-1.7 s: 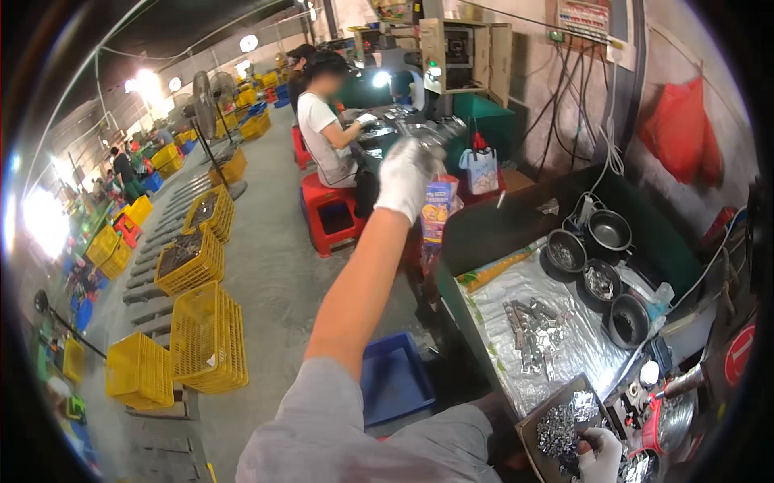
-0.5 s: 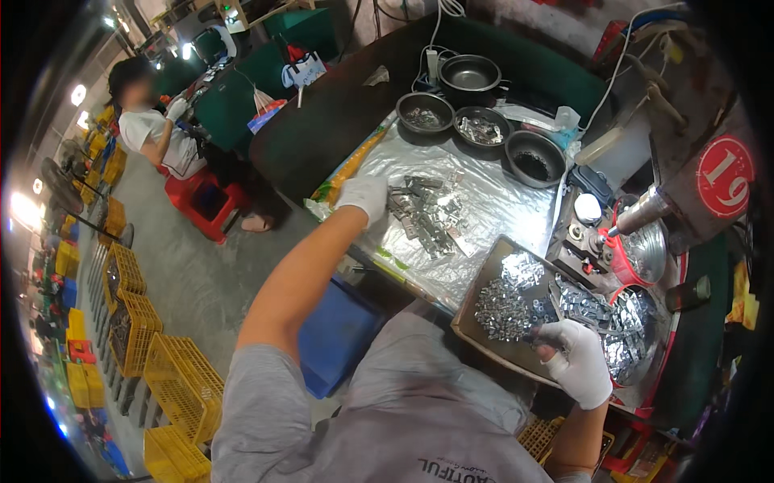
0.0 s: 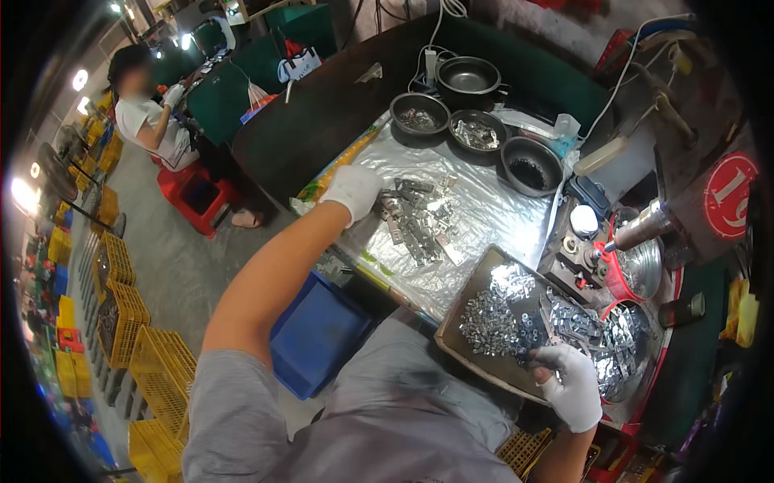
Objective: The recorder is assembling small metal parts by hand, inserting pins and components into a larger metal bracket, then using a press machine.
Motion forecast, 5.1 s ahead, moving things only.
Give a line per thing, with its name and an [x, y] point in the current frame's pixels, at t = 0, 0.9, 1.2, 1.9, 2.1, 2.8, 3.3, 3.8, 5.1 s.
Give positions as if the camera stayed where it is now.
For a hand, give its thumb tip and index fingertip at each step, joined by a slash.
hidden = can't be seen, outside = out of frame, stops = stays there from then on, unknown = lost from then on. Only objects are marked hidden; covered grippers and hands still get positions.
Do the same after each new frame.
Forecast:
hinged metal bracket: hidden [461, 265] [463, 269] [502, 283] [495, 304] [504, 288] [516, 304] [499, 291] [504, 276]
left hand: [360, 198]/[368, 192] [469, 260]/[475, 239] [467, 265]/[471, 242] [499, 301]/[499, 261] [478, 297]/[498, 284] [507, 308]/[503, 265] [503, 329]/[514, 303] [498, 313]/[501, 280] [511, 298]/[504, 259]
right hand: [533, 374]/[537, 357] [525, 323]/[521, 322] [521, 320]/[516, 321] [521, 307]/[521, 298] [522, 307]/[519, 297] [520, 305]/[518, 296] [510, 317]/[499, 309] [521, 326]/[523, 312] [499, 332]/[520, 298]

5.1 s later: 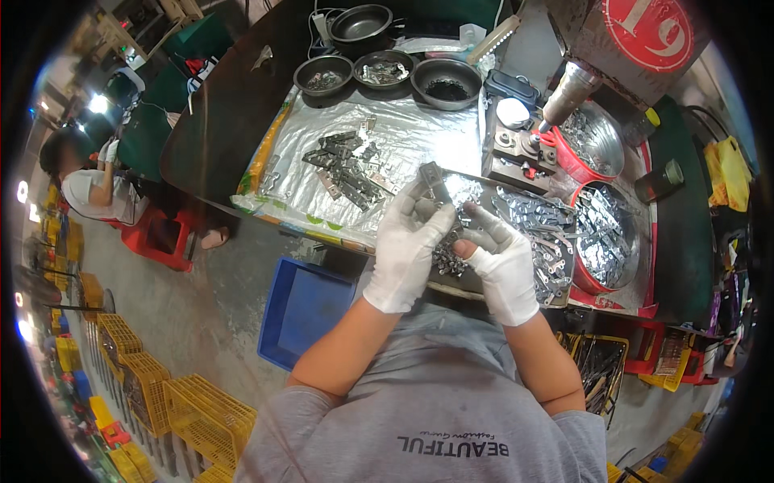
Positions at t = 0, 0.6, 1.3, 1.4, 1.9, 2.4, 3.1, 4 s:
hinged metal bracket: [437, 188] [428, 193] [442, 206] [445, 207] [453, 215] [491, 238] [499, 238] [504, 235]
left hand: [450, 207]/[433, 173] [445, 210]/[422, 178] [453, 229]/[436, 192] [455, 232]/[437, 195] [461, 240]/[446, 202] [490, 265]/[486, 224] [494, 267]/[493, 227] [496, 267]/[497, 226]
right hand: [453, 246]/[467, 207] [485, 250]/[488, 230] [487, 265]/[486, 266] [489, 264]/[487, 264] [498, 263]/[501, 259] [514, 245]/[515, 243] [496, 260]/[504, 255] [500, 252]/[510, 249]

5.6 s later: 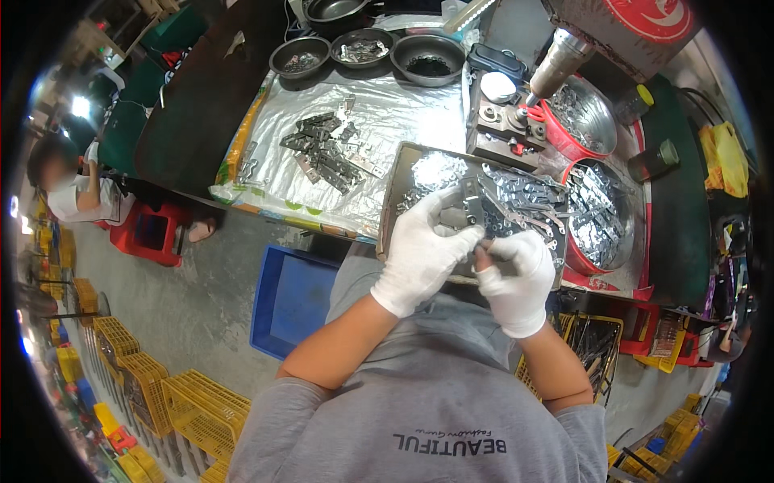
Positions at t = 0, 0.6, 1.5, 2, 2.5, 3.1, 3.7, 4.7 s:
hinged metal bracket: [474, 210] [462, 202] [479, 209] [494, 220] [494, 219] [467, 198] [457, 193] [477, 179]
left hand: [481, 229]/[468, 191] [466, 225]/[454, 187] [483, 239]/[474, 197] [492, 248]/[490, 207] [489, 249]/[489, 209] [471, 223]/[463, 186] [461, 220]/[448, 184] [482, 203]/[472, 170]
right hand: [478, 249]/[490, 245] [490, 259]/[489, 255] [514, 268]/[522, 265] [544, 229]/[543, 217] [505, 234]/[513, 226] [535, 203]/[540, 197] [504, 213]/[511, 210] [530, 220]/[532, 215]

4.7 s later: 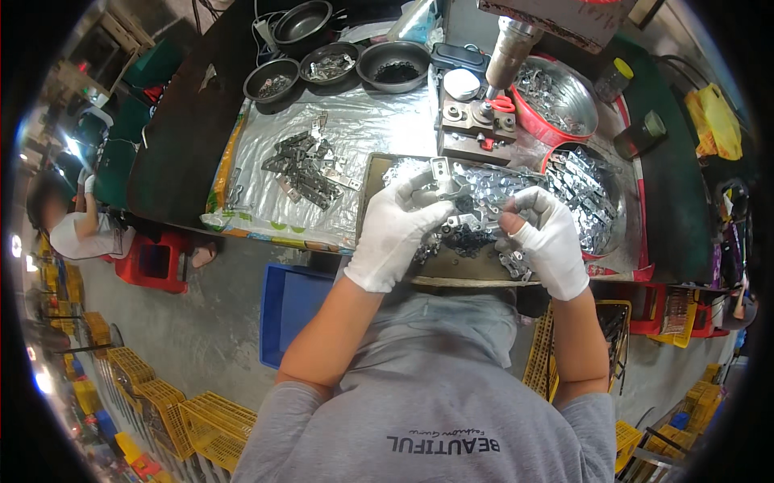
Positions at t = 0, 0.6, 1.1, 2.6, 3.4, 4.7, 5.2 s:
hinged metal bracket: [444, 181] [461, 176] [486, 119] [484, 106] [482, 106] [435, 152] [409, 174]
left hand: [450, 204]/[440, 172] [465, 198]/[456, 164] [489, 129]/[481, 94] [475, 88]/[478, 92] [468, 91]/[466, 91] [458, 162]/[464, 166] [392, 185]/[393, 177]
right hand: [502, 215]/[505, 209] [503, 194]/[505, 181] [509, 120]/[507, 132] [504, 116]/[506, 122] [509, 115]/[514, 124] [479, 210]/[488, 210] [474, 225]/[481, 222]

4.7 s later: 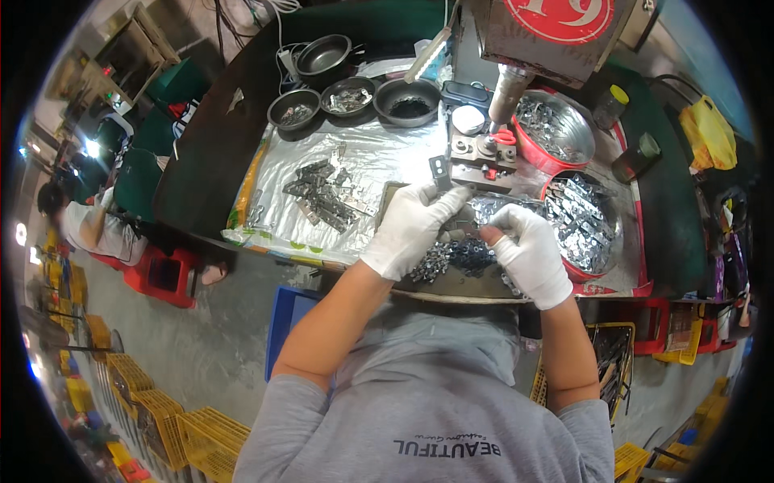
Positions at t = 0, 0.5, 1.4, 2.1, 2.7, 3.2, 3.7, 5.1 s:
hinged metal bracket: [444, 181] [421, 200] [440, 231] [438, 225] [438, 231] [440, 212] [372, 231] [389, 221]
left hand: [464, 189]/[468, 193] [406, 209]/[406, 203] [339, 256]/[337, 249] [344, 258]/[341, 255] [348, 262]/[346, 255] [348, 285]/[348, 285] [393, 241]/[399, 234] [407, 224]/[398, 204]
right hand: [482, 232]/[490, 232] [477, 245]/[484, 243] [458, 255]/[488, 256] [453, 251]/[479, 252] [452, 253]/[477, 256] [471, 249]/[484, 249] [462, 263]/[468, 229] [459, 260]/[460, 246]

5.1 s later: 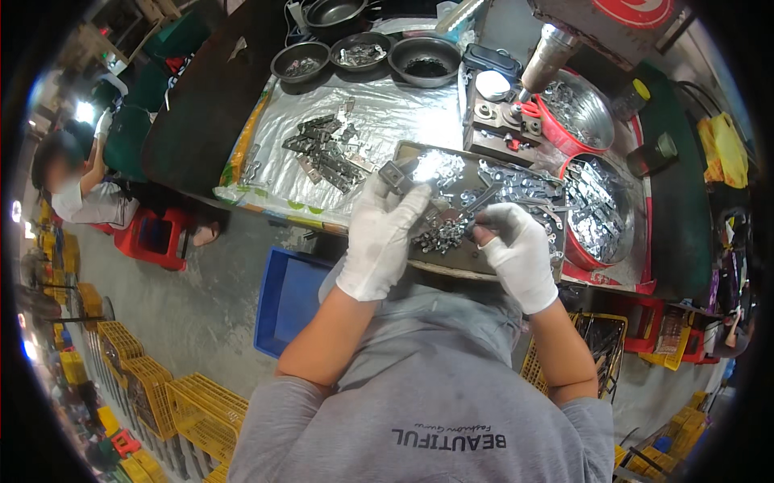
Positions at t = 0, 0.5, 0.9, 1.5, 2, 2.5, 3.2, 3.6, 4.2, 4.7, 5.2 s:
hinged metal bracket: [403, 184] [410, 183] [395, 188] [386, 183] [406, 199] [437, 217] [414, 225] [425, 226] [451, 224] [445, 228] [455, 227]
left hand: [425, 188]/[415, 166] [435, 189]/[421, 165] [417, 189]/[406, 172] [404, 189]/[393, 164] [423, 214]/[417, 180] [451, 236]/[452, 200] [430, 241]/[428, 210] [439, 244]/[441, 214] [466, 244]/[467, 213] [462, 248]/[464, 221] [471, 245]/[471, 218]
right hand: [475, 233]/[477, 218] [480, 217]/[473, 211] [471, 240]/[471, 231] [471, 244]/[471, 240] [484, 221]/[485, 213] [471, 242]/[460, 226] [499, 252]/[495, 248] [499, 251]/[497, 249] [494, 246]/[493, 242] [496, 252]/[497, 242] [491, 250]/[492, 245]

